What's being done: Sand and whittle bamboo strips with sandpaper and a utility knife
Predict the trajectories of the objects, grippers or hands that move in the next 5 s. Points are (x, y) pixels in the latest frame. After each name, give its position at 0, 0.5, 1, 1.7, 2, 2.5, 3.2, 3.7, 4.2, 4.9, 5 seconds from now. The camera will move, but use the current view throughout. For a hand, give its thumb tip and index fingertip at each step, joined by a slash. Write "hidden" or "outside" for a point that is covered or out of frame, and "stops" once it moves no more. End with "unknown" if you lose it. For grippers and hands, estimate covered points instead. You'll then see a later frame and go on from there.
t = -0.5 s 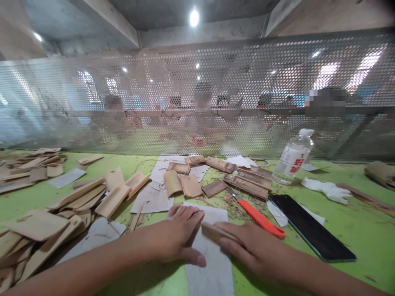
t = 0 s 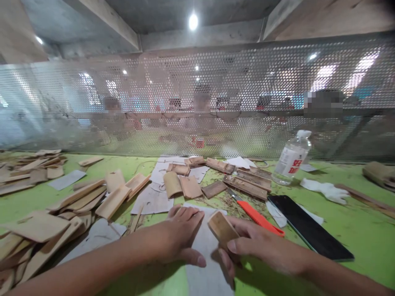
short brown bamboo piece: (224, 232) (225, 229) (224, 233) (234, 235) (235, 234) (233, 233) (229, 237) (233, 239) (232, 237) (236, 259) (234, 262)
left hand: (212, 272)/(209, 224) (211, 271)/(206, 221) (210, 271)/(206, 220) (212, 273)/(208, 216) (212, 271)/(206, 214) (212, 272)/(207, 215) (211, 271)/(208, 218) (210, 272)/(208, 217) (213, 272)/(208, 222) (208, 272)/(205, 216) (207, 273)/(205, 216)
right hand: (223, 244)/(216, 242) (220, 249)/(219, 242) (219, 245)/(214, 255) (225, 212)/(228, 255) (227, 215)/(228, 251) (227, 214)/(220, 250) (223, 217)/(210, 237) (225, 222)/(205, 221) (229, 225)/(213, 230) (241, 288)/(204, 232) outside/(208, 233)

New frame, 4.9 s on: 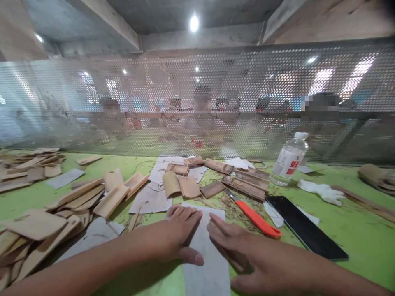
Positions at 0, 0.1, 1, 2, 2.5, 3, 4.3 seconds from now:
short brown bamboo piece: (233, 257) (231, 260) (219, 243) (226, 262) (223, 282) outside (247, 221)
long pale gray sandpaper sheet: (208, 259) (207, 258) (206, 258) (203, 258) (199, 264) (196, 270) (213, 268)
left hand: (205, 271)/(204, 215) (205, 272)/(203, 216) (203, 270)/(199, 209) (201, 275)/(199, 214) (196, 280)/(196, 216) (194, 278)/(195, 215) (183, 221)/(180, 214)
right hand: (238, 286)/(202, 231) outside/(206, 232) (227, 267)/(215, 239) (230, 285)/(223, 272) (231, 290)/(218, 275) outside/(220, 288) (249, 230)/(241, 215)

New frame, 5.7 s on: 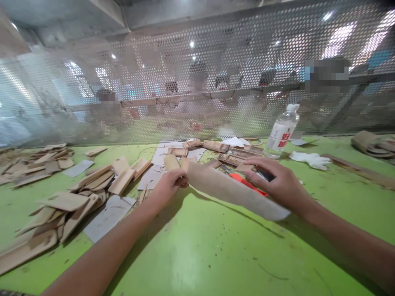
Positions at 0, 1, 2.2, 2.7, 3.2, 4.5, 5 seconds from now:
short brown bamboo piece: (246, 169) (240, 176) (221, 257) (222, 242) (222, 240) (230, 202) (230, 202)
long pale gray sandpaper sheet: (233, 190) (208, 232) (202, 238) (200, 239) (206, 242) (210, 238) (210, 238)
left hand: (183, 183)/(187, 185) (192, 187)/(191, 195) (205, 207)/(197, 197) (202, 209)/(198, 198) (201, 207)/(195, 205) stops
right hand: (246, 172)/(244, 165) (256, 163)/(233, 179) (226, 265)/(211, 242) (226, 260)/(217, 245) (226, 258)/(218, 245) unknown

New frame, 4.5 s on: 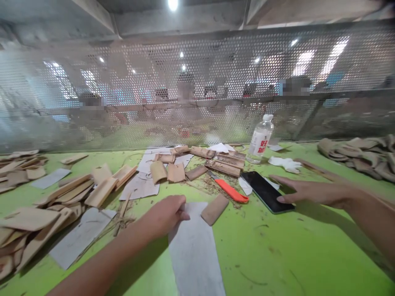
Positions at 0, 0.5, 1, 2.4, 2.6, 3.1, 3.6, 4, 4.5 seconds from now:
short brown bamboo piece: (215, 210) (215, 210) (215, 210) (215, 210) (215, 210) (211, 217) (212, 236) (211, 247) (211, 236)

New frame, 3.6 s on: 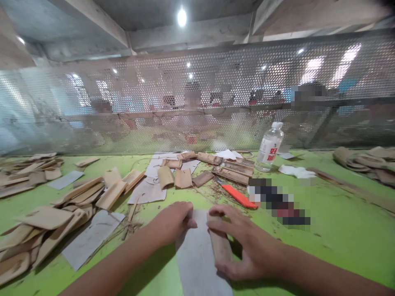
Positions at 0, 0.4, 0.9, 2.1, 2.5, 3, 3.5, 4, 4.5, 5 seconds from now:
short brown bamboo piece: (221, 247) (220, 259) (220, 246) (220, 283) (224, 277) (224, 286) (221, 266) (218, 249) (226, 210) (227, 210)
long pale gray sandpaper sheet: (200, 256) (197, 256) (199, 254) (195, 262) (199, 263) (197, 262) (194, 260) (204, 261) (208, 265) (208, 265)
left hand: (195, 223)/(187, 222) (195, 223)/(188, 223) (195, 225)/(188, 224) (196, 227)/(189, 226) (195, 226)/(189, 224) (195, 225)/(189, 223) (195, 225)/(189, 223) (197, 224)/(190, 223) (214, 226)/(204, 226) (209, 219)/(201, 225)
right hand: (222, 277)/(206, 230) (221, 290)/(211, 254) (218, 289)/(218, 263) outside/(218, 278) outside/(221, 288) outside/(222, 288) outside/(222, 287) (218, 285)/(212, 243) (244, 189)/(216, 214) (240, 190)/(214, 211)

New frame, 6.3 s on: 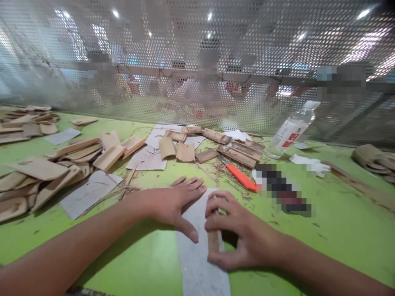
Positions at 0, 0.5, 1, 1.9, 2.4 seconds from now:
short brown bamboo piece: (214, 238) (213, 228) (214, 224) (215, 217) (214, 237)
long pale gray sandpaper sheet: (202, 239) (200, 240) (200, 241) (201, 241) (198, 247)
left hand: (199, 244)/(209, 190) (195, 247)/(208, 190) (196, 249)/(210, 190) (195, 251)/(209, 190) (195, 255)/(209, 192)
right hand: (213, 259)/(211, 237) (209, 267)/(207, 242) (208, 263)/(207, 243) (208, 252)/(216, 235) (209, 274)/(220, 251)

